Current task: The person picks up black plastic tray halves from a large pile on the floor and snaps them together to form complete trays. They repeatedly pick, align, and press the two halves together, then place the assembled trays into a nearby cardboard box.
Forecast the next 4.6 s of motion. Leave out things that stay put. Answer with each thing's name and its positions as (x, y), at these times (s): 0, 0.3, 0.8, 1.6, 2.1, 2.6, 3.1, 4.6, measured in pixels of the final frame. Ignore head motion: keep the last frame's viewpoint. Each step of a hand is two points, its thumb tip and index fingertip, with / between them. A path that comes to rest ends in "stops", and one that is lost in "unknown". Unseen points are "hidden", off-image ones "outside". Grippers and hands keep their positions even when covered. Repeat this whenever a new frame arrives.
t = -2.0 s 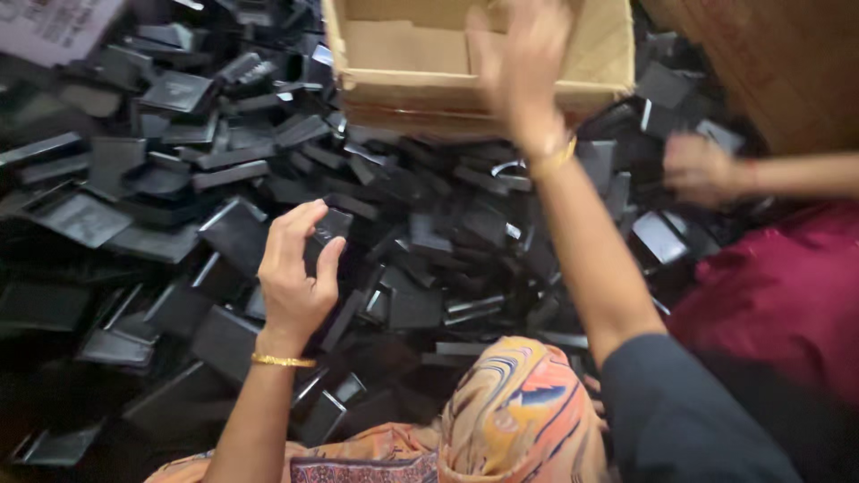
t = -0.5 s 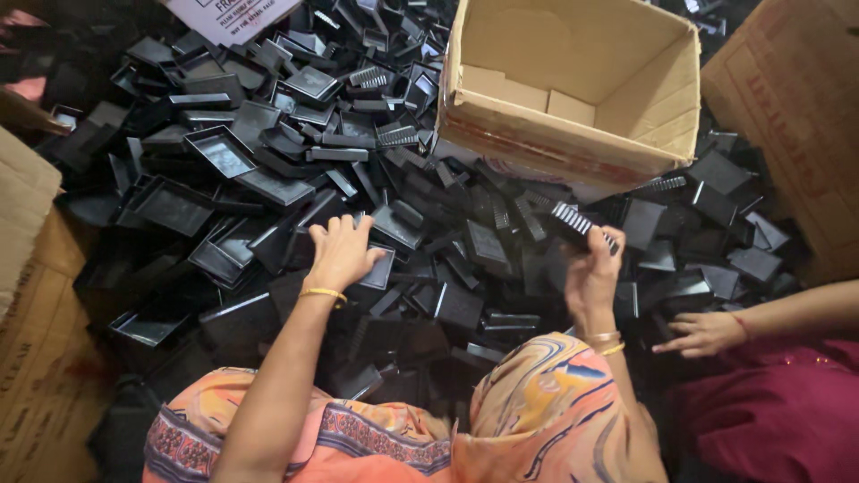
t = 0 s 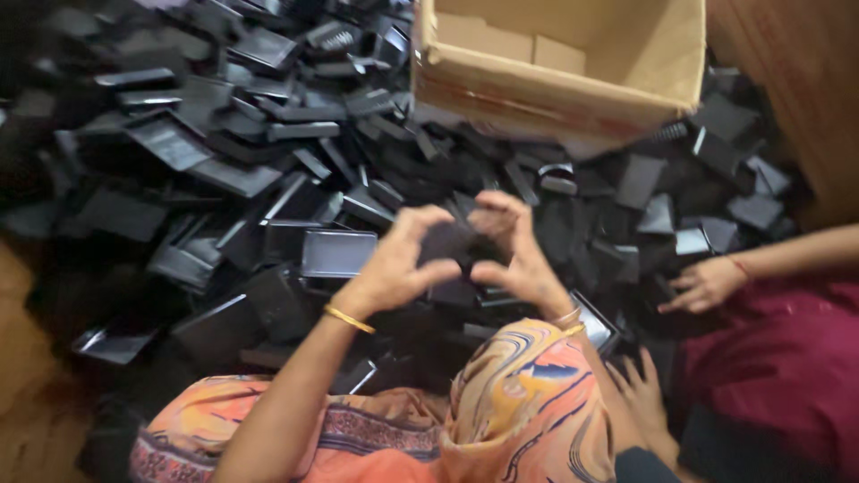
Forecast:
black ribbed tray half: (463, 235) (380, 192) (466, 261) (491, 244) (607, 46) hidden hidden hidden
black plastic tray half: hidden (525, 232) (500, 258) (500, 251) (611, 51) hidden hidden hidden
black ribbed tray half: hidden hidden hidden hidden hidden (407, 191) (402, 213) (429, 236)
left hand: (450, 269)/(442, 215) (399, 221)/(366, 171) (473, 283)/(462, 232) (472, 277)/(468, 243) (363, 195)/(355, 182) (393, 218)/(385, 202) (435, 245)/(380, 175) (445, 260)/(427, 215)
right hand: (475, 257)/(496, 204) (516, 256)/(543, 197) (496, 265)/(495, 233) (512, 246)/(513, 203) (538, 108)/(562, 84) (414, 218)/(419, 180) (408, 262)/(406, 202) (456, 273)/(466, 202)

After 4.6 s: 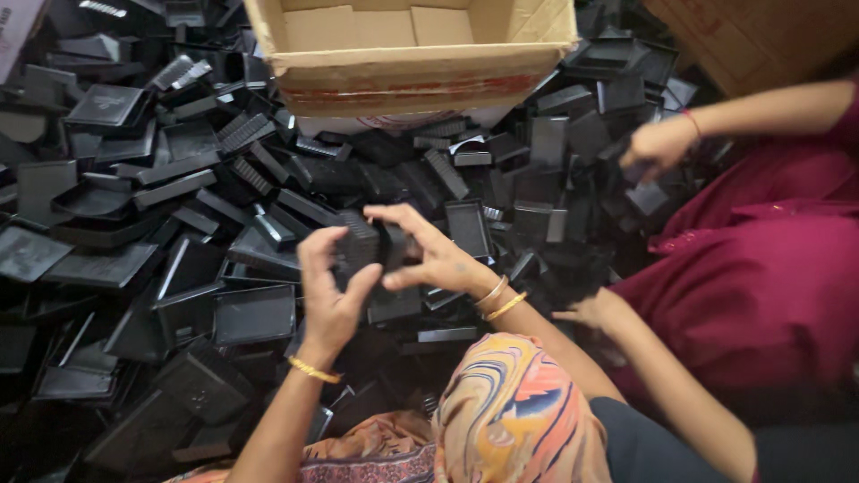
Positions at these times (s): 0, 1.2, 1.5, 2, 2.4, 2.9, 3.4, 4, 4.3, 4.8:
black ribbed tray half: (356, 247) (231, 315) (220, 318) (364, 254) (379, 271) (402, 228) (447, 36) stops
black plastic tray half: hidden hidden hidden (415, 230) (407, 248) (409, 241) (450, 38) stops
black ribbed tray half: hidden hidden hidden hidden hidden hidden hidden hidden (409, 209) (379, 254)
left hand: (372, 270)/(335, 230) (325, 313)/(262, 321) (278, 302)/(197, 299) (375, 279)/(339, 232) (394, 295)/(362, 251) (362, 266)/(342, 231) (282, 236)/(265, 216) (339, 244)/(300, 206) (340, 258)/(308, 219) (328, 316)/(301, 244)
right hand: (387, 280)/(374, 203) (477, 162)/(497, 143) (483, 164)/(495, 106) (431, 234)/(425, 180) (408, 292)/(396, 222) (409, 222)/(400, 189) (332, 176)/(307, 131) (382, 176)/(387, 133) (399, 200)/(396, 173) (381, 237)/(358, 216)

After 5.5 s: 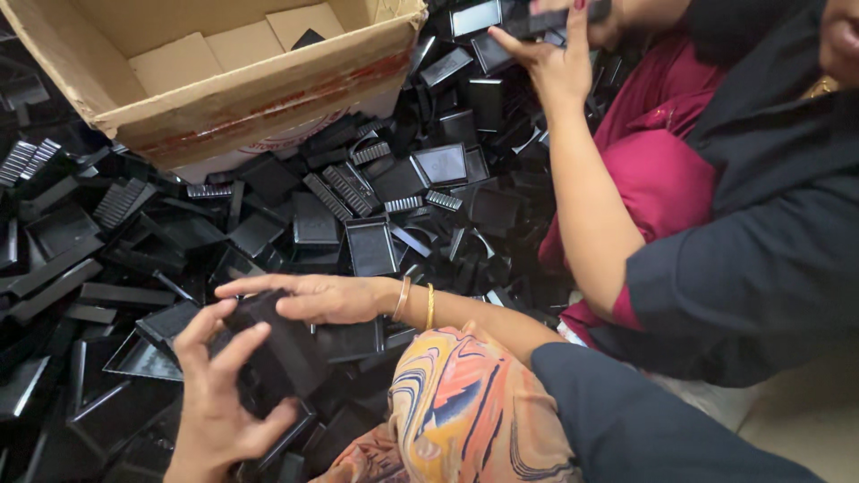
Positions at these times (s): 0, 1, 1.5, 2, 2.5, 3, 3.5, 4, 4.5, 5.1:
black ribbed tray half: hidden hidden (374, 131) (304, 283) (247, 275) (265, 282) (256, 280) hidden hidden hidden
left hand: (293, 391)/(260, 326) (145, 368)/(49, 381) (159, 355)/(120, 344) (276, 328)/(237, 289) (268, 309)/(231, 282) (265, 310)/(184, 280) (256, 312)/(198, 288) (142, 350)/(35, 355) (180, 314)/(155, 299) (263, 299)/(203, 270)

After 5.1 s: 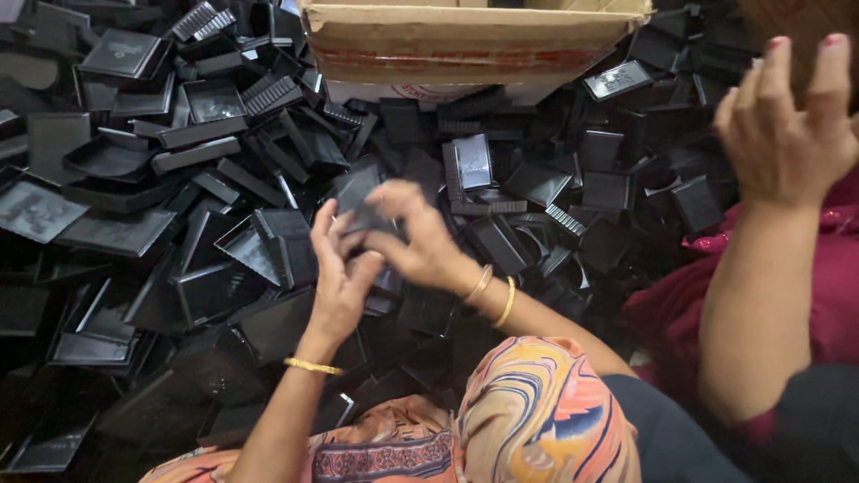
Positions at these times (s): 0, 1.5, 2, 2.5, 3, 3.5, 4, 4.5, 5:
black plastic tray half: (360, 201) (336, 236) (364, 199) hidden hidden hidden hidden hidden hidden
black plastic tray half: hidden hidden hidden hidden hidden (383, 214) (373, 195) (367, 196) (366, 172)
black ribbed tray half: hidden hidden hidden hidden (443, 177) (403, 218) (389, 211) (377, 208) (371, 181)
left hand: (375, 256)/(332, 204) (357, 271)/(335, 209) (365, 261)/(345, 211) (281, 220)/(241, 189) (359, 240)/(335, 216) (378, 270)/(347, 229) (372, 249)/(332, 204) (347, 241)/(327, 199) (323, 232)/(286, 194)
right hand: (377, 237)/(381, 197) (379, 261)/(370, 163) (383, 213)/(382, 139) (448, 47)/(473, 15) (447, 195)/(440, 141) (409, 259)/(384, 142) (395, 216)/(379, 153) (383, 209)/(387, 152) (393, 165)/(394, 127)

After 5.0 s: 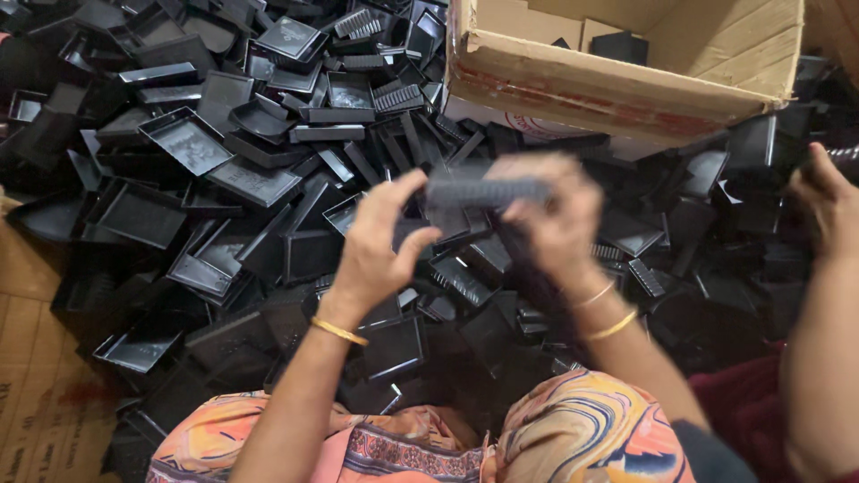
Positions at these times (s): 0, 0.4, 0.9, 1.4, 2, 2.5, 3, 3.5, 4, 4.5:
black ribbed tray half: hidden hidden (317, 167) (332, 169) (444, 203) (469, 197) (597, 3) hidden hidden hidden
black plastic tray half: hidden hidden hidden hidden (474, 197) (478, 209) (601, 5) hidden hidden hidden
black plastic tray half: hidden hidden hidden hidden hidden hidden hidden hidden (451, 214) (454, 243)
black plastic tray half: hidden hidden hidden hidden hidden hidden hidden (445, 199) (488, 209) (483, 229)
left hand: (427, 229)/(409, 188) (413, 267)/(420, 226) (346, 188)/(297, 150) (363, 194)/(310, 154) (452, 247)/(429, 185) (461, 256)/(443, 190) (410, 244)/(387, 195) (380, 196)/(374, 183) (459, 250)/(424, 223) (477, 294)/(456, 237)
right hand: (514, 185)/(525, 151) (435, 224)/(466, 205) (466, 233)/(463, 193) (474, 195)/(475, 180) (464, 250)/(464, 155) (485, 206)/(488, 145) (541, 109)/(550, 88) (459, 236)/(452, 198) (481, 246)/(485, 172) (477, 279)/(472, 187)

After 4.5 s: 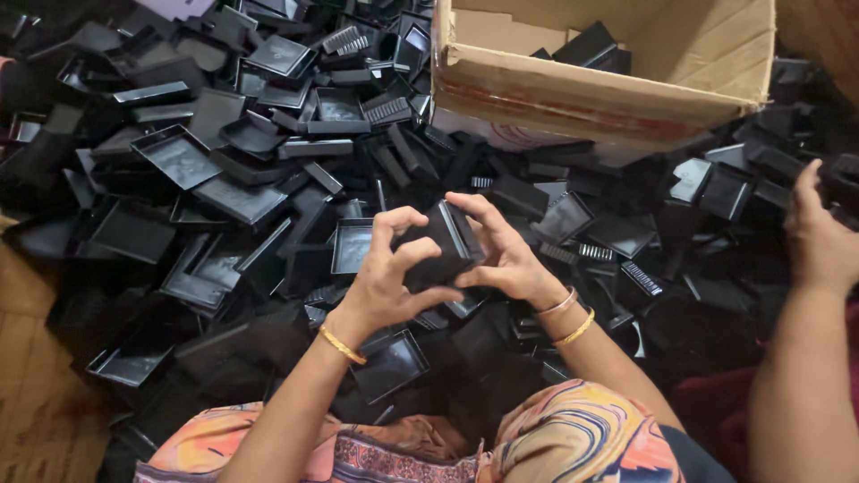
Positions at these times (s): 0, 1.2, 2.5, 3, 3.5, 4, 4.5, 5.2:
black plastic tray half: hidden hidden (445, 235) (446, 232) (454, 225) (523, 146) (604, 54) (604, 54)
black plastic tray half: hidden (384, 253) (473, 219) (474, 224) (470, 232) (532, 152) (603, 59) (603, 59)
black plastic tray half: hidden hidden hidden hidden hidden (448, 279) (434, 292) (480, 251)
left hand: (456, 300)/(432, 244) (347, 242)/(339, 238) (450, 266)/(441, 216) (443, 271)/(441, 221) (451, 275)/(444, 222) (387, 215)/(370, 169) (358, 206)/(356, 173) (331, 215)/(329, 194)
right hand: (456, 285)/(449, 195) (420, 285)/(393, 238) (464, 254)/(467, 176) (469, 264)/(476, 182) (470, 248)/(485, 171) (542, 109)/(570, 88) (456, 323)/(437, 286) (486, 259)/(488, 199)

